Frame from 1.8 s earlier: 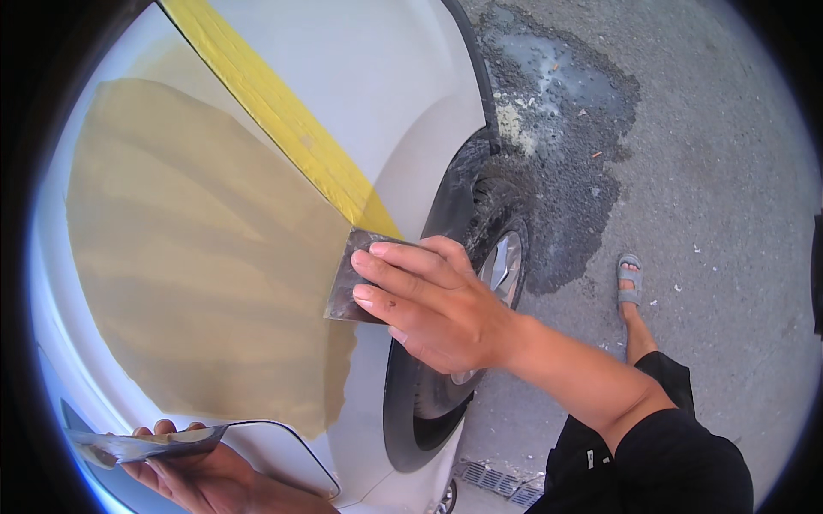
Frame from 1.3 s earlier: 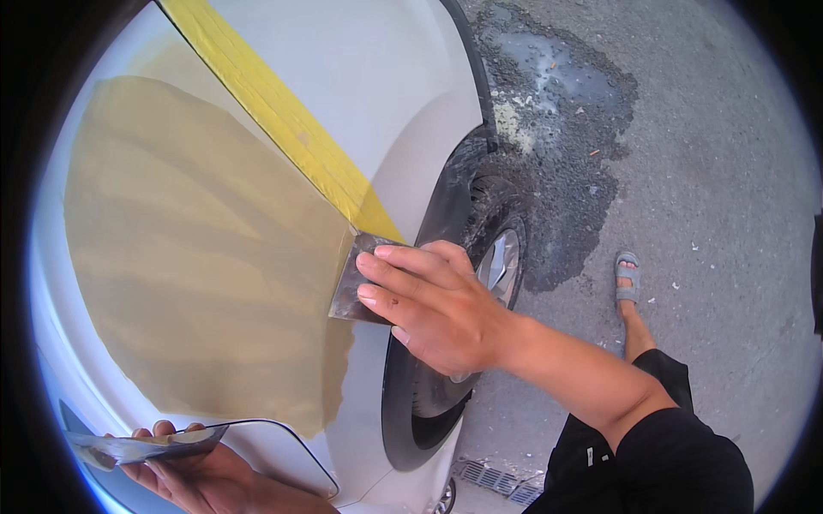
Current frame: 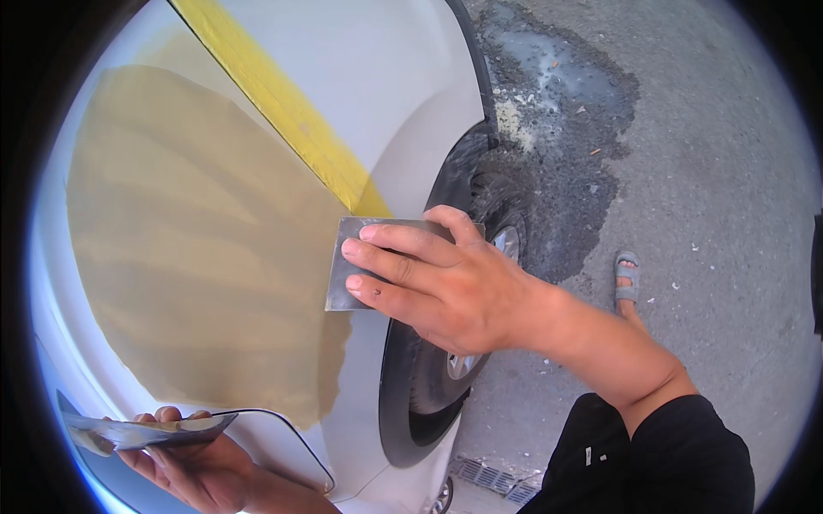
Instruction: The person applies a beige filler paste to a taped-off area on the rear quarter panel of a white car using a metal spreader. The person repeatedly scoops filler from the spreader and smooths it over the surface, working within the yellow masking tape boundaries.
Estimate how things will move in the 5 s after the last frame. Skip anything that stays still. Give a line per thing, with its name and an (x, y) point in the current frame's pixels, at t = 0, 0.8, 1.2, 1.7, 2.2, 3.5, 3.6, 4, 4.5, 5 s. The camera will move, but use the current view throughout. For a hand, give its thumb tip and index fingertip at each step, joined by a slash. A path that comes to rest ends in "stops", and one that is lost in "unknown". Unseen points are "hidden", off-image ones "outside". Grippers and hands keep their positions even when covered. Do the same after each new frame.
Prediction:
small metal spreader: (360, 265) (356, 268) (354, 263) (364, 275) (358, 265) (371, 283) (380, 289) (377, 293) (386, 309) (338, 428)
wide metal plate with beige filler: (147, 430) (148, 432) (148, 432) (149, 433) (150, 433) (151, 434) (149, 433) (153, 430) (154, 425) (190, 415)
left hand: (155, 462)/(120, 424) (153, 460)/(120, 424) (159, 466)/(121, 426) (155, 459)/(120, 423) (156, 460)/(121, 425) (154, 461)/(119, 422) (154, 458)/(120, 422) (163, 473)/(122, 428) (169, 464)/(122, 414) (205, 442)/(151, 372)
right hand: (408, 300)/(370, 285) (394, 313)/(364, 286) (399, 309)/(361, 274) (401, 310)/(368, 287) (401, 302)/(368, 275) (411, 321)/(378, 293) (415, 325)/(383, 298) (411, 328)/(380, 308) (419, 343)/(388, 324) (391, 457)/(338, 434)

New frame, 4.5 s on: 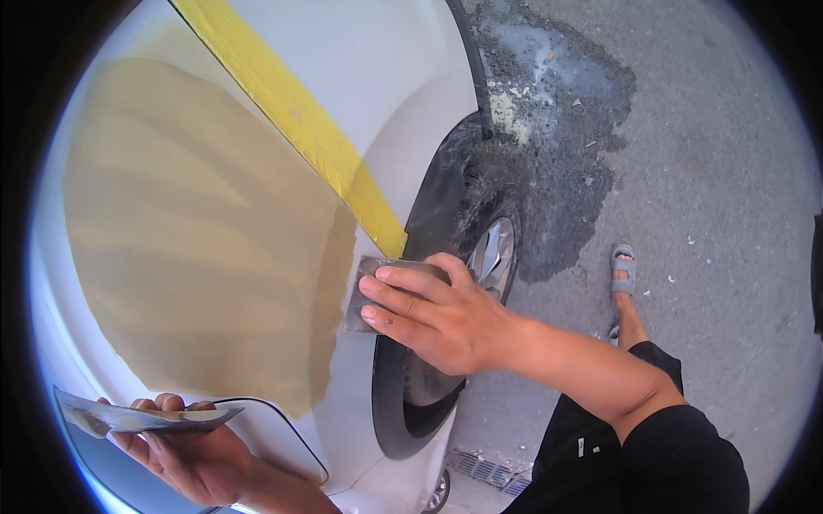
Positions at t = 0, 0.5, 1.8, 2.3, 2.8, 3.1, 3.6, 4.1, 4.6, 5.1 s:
small metal spreader: (378, 296) (327, 415) (367, 264) (357, 260) (354, 251) (360, 264) (378, 274) (370, 476) (509, 366) (621, 486)
wide metal plate with beige filler: (147, 415) (182, 404) (153, 413) (154, 414) (155, 412) (156, 411) (166, 402) (210, 379) (246, 461) outside
left hand: (161, 455)/(115, 405) (196, 431)/(144, 362) (184, 429)/(120, 370) (184, 429)/(120, 372) (185, 428)/(121, 372) (182, 426)/(122, 373) (190, 428)/(129, 367) (230, 426)/(186, 364) (266, 498)/(211, 454) outside
right hand: (411, 330)/(380, 311) (382, 446)/(326, 421) (404, 302)/(369, 279) (400, 297)/(360, 270) (396, 295)/(358, 265) (405, 303)/(364, 273) (413, 317)/(377, 285) (426, 508)/(358, 469) (525, 404)/(508, 328) (610, 509)/(644, 462)

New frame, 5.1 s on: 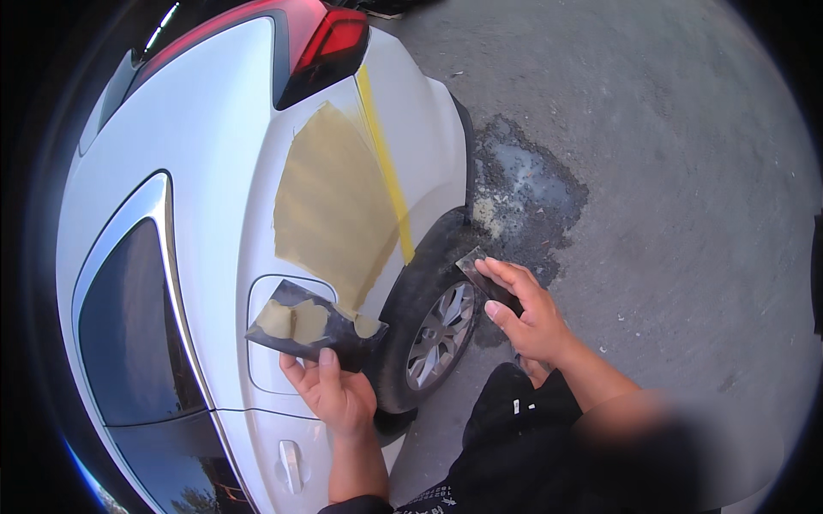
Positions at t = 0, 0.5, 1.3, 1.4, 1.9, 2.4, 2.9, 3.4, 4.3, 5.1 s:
small metal spreader: (489, 279) (390, 288) (449, 232) (449, 219) (426, 218) (413, 220) (405, 211) (401, 203) (396, 188) (390, 172)
wide metal plate with beige filler: (315, 328) (313, 320) (203, 204) (196, 175) (213, 107) (223, 113) (246, 100) (242, 105) hidden (223, 129)
left hand: (327, 352)/(290, 330) (330, 351)/(287, 326) (197, 226)/(189, 194) (189, 195)/(185, 165) (198, 117)/(200, 97) (201, 118)/(215, 92) (219, 97)/(240, 76) (212, 102)/(236, 82) unknown
right hand: (494, 308)/(490, 263) (420, 328)/(382, 302) (453, 214)/(441, 200) (454, 203)/(437, 192) (420, 198)/(416, 199) (406, 204)/(408, 209) (394, 206)/(402, 207) (394, 201)/(400, 202) (389, 182)/(395, 186) (382, 166)/(391, 171)

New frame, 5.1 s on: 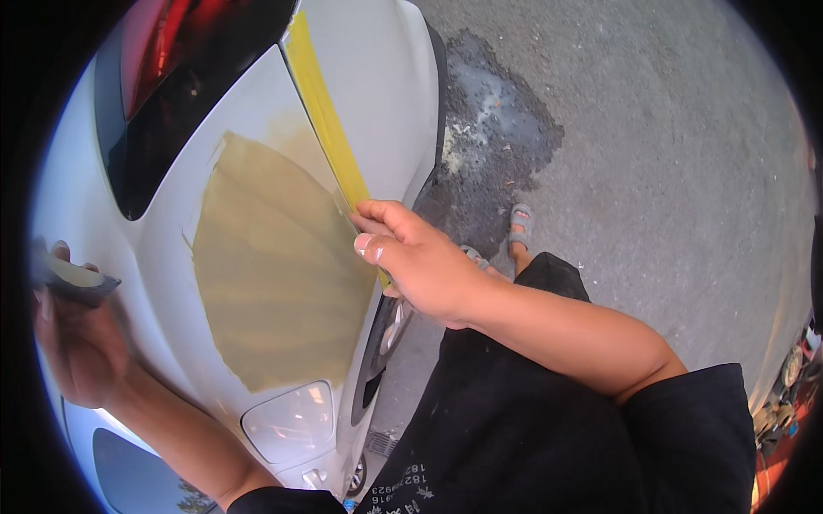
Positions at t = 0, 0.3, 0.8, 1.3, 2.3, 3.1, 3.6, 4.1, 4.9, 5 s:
small metal spreader: (368, 227) (355, 218) (347, 210) (342, 188) (354, 200) (313, 156) (304, 150) (302, 130) (266, 230) (297, 166)
wide metal plate with beige filler: (77, 279) (77, 280) (79, 275) (80, 275) (80, 281) (83, 277) (84, 276) (84, 274) (73, 256) (72, 259)
right hand: (358, 236)/(361, 206) (343, 234)/(351, 196) (339, 220)/(347, 187) (326, 208)/(340, 170) (324, 161)/(339, 144) (304, 185)/(323, 148) (285, 183)/(310, 143) (282, 152)/(307, 128) (272, 243)/(283, 171) (289, 198)/(307, 136)

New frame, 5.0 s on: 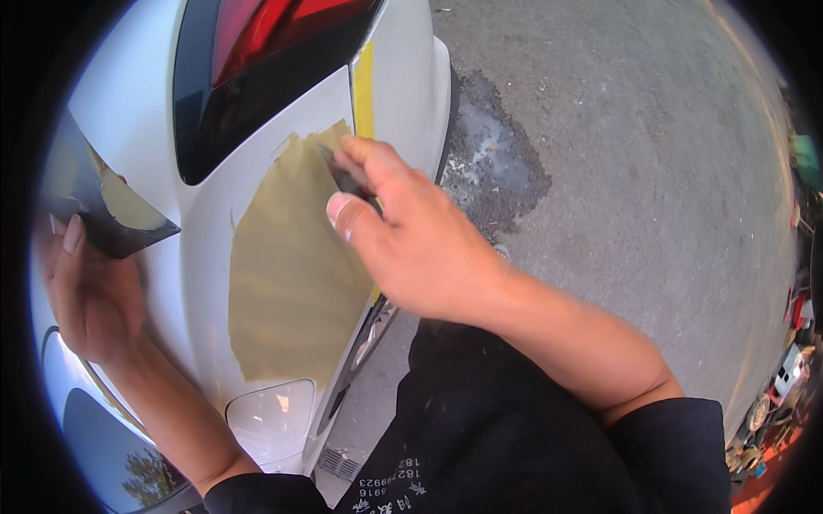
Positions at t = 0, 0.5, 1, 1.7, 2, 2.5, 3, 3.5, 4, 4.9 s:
small metal spreader: (348, 179) (319, 196) (324, 187) (328, 159) (323, 150) (278, 209) (353, 147) (310, 221) (312, 236) (330, 154)
wide metal plate with beige filler: (100, 198) (100, 188) (103, 188) (101, 186) (98, 188) (144, 156) (112, 157) (103, 157) (106, 157) (117, 165)
left hand: (70, 245)/(79, 200) (69, 238)/(75, 192) (72, 247)/(70, 173) (73, 235)/(70, 160) (76, 240)/(72, 167) (124, 227)/(107, 161) (102, 230)/(81, 170) (87, 229)/(78, 167) (88, 227)/(78, 161) (91, 223)/(84, 166)
right hand: (342, 204)/(356, 156) (339, 243)/(316, 169) (348, 232)/(309, 185) (351, 211)/(323, 158) (352, 207)/(325, 148) (314, 292)/(288, 142) (361, 197)/(347, 128) (321, 270)/(287, 214) (336, 280)/(294, 229) (362, 189)/(333, 138)

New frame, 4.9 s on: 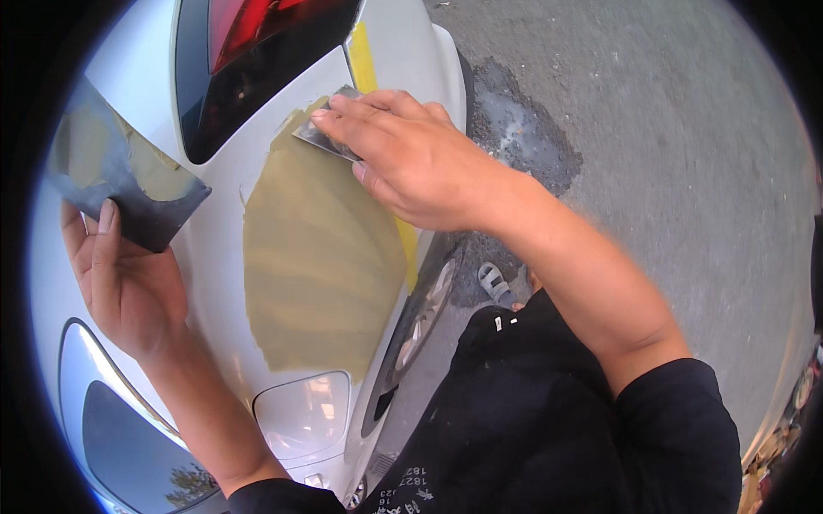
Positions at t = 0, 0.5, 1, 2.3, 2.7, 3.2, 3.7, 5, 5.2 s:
small metal spreader: (334, 131) (377, 228) (396, 274) (450, 232) (423, 247) (408, 236) (391, 205) (403, 216) (394, 220)
wide metal plate with beige filler: (123, 167) (118, 196) (122, 203) (185, 161) (185, 172) (187, 178) (187, 176) (184, 182) (186, 183)
left hand: (100, 222)/(92, 172) (89, 246)/(83, 192) (92, 233)/(83, 178) (177, 223)/(139, 176) (162, 237)/(148, 188) (157, 240)/(170, 199) (154, 238)/(179, 208) (157, 244)/(141, 193) (156, 245)/(138, 194)
right hand: (373, 163)/(334, 114) (400, 268)/(374, 219) (416, 302)/(394, 253) (455, 239)/(442, 199) (413, 217)/(408, 199) (397, 211)/(397, 193) (388, 215)/(387, 194) (398, 215)/(399, 195) (387, 228)/(387, 203)

